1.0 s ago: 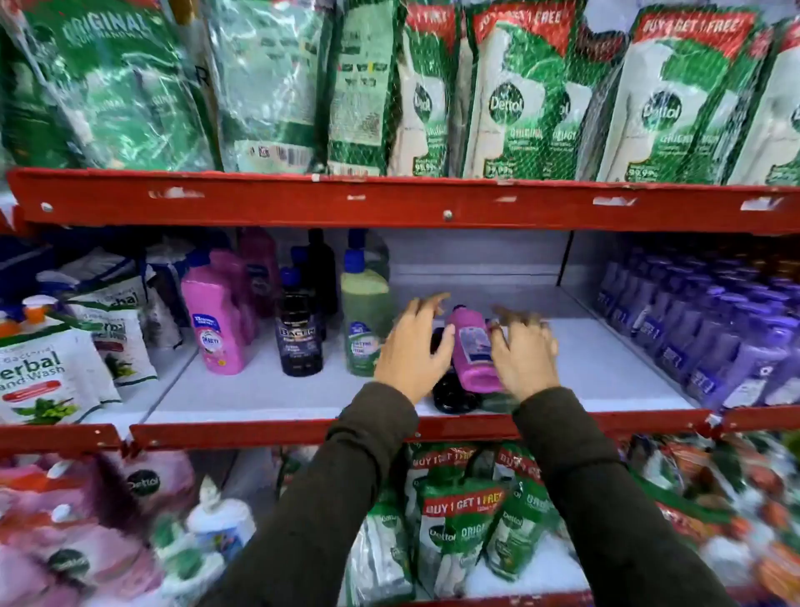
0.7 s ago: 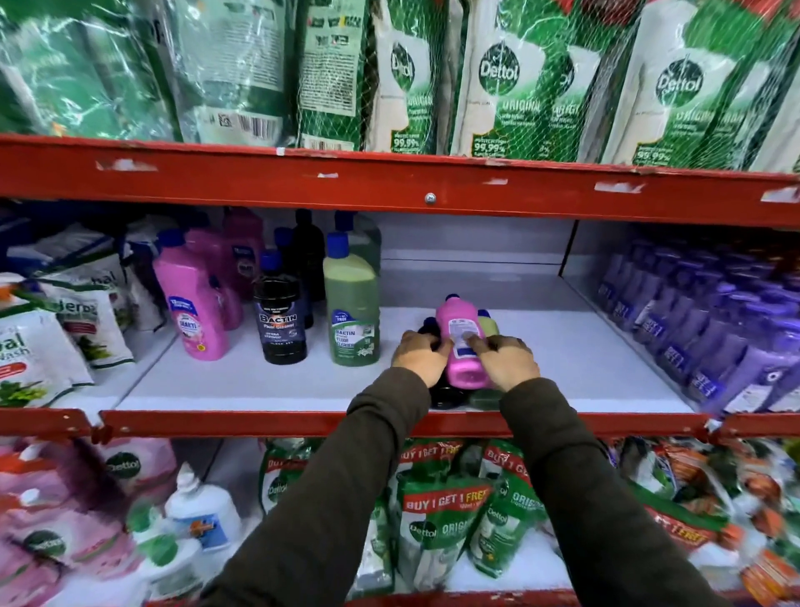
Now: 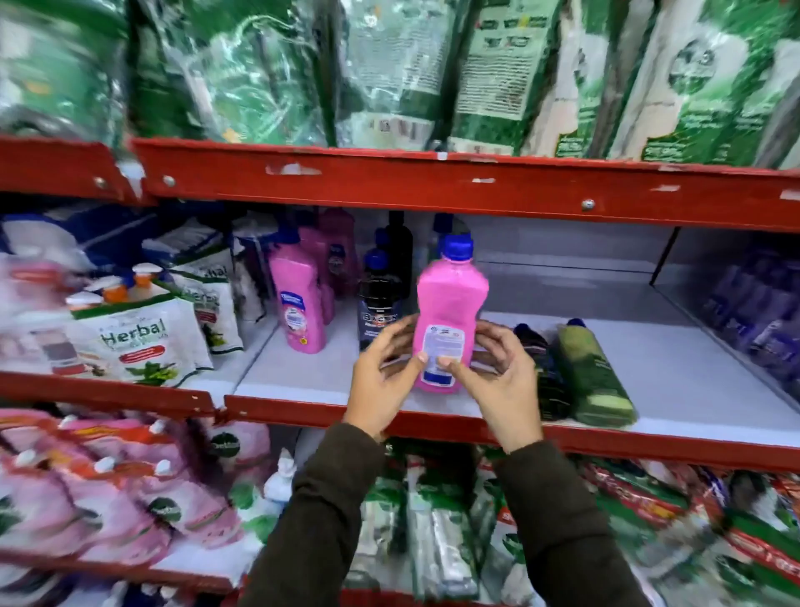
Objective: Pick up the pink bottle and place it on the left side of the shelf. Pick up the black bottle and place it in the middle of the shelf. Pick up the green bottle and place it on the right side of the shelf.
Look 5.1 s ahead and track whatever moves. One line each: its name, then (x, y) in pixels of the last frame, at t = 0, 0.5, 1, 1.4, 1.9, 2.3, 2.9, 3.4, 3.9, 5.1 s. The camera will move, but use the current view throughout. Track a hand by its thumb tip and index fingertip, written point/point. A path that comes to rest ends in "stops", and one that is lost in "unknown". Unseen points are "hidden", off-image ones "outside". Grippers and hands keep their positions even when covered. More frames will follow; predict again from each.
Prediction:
pink bottle with blue cap: (448, 318) (290, 322) (286, 322) stops
black bottle with blue cap: (545, 373) (545, 373) (545, 373) (545, 373) (545, 373) (529, 370) (500, 348) (382, 340) (381, 341) (372, 337)
left hand: (425, 355)/(420, 320) (272, 352)/(273, 326) (271, 355)/(273, 320) (279, 363)/(264, 331) (392, 361)/(395, 333) (539, 363)/(519, 377) (485, 371)/(477, 339) (361, 367)/(359, 335) (359, 373)/(361, 338) (573, 392)/(534, 352)
right hand: (444, 364)/(469, 330) (293, 357)/(316, 329) (281, 378)/(297, 338) (305, 365)/(308, 333) (501, 355)/(500, 332) (552, 381)/(547, 366) (499, 383)/(508, 359) (383, 374)/(393, 347) (380, 387)/(386, 353) (597, 385)/(619, 367)

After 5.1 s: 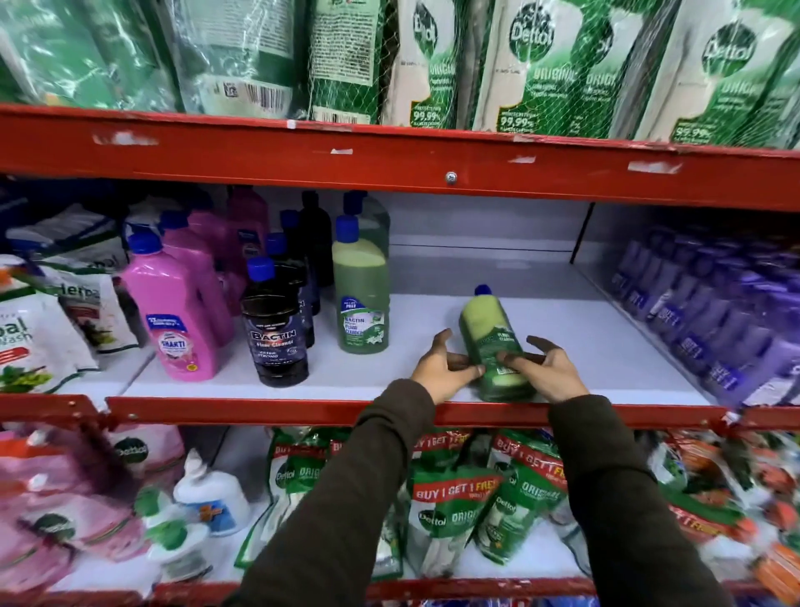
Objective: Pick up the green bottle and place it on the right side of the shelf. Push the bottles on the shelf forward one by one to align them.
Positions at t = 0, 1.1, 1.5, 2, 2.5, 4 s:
pink bottle with blue cap: (170, 309) (170, 309) (170, 309) (170, 309) (170, 309) (135, 329)
black bottle with blue cap: (274, 327) (274, 327) (274, 327) (274, 327) (271, 326) (255, 343)
green bottle with blue cap: (495, 345) (371, 318) (366, 316) (360, 329) stops
left hand: (481, 369)/(448, 333) (347, 359)/(340, 318) (330, 355)/(335, 326) (287, 351)/(331, 332) (203, 335)/(226, 305) (46, 341)/(109, 313)
right hand: (502, 361)/(526, 343) (364, 387)/(383, 343) (383, 364)/(377, 338) (408, 354)/(396, 331) (268, 367)/(283, 324) (137, 357)/(163, 323)

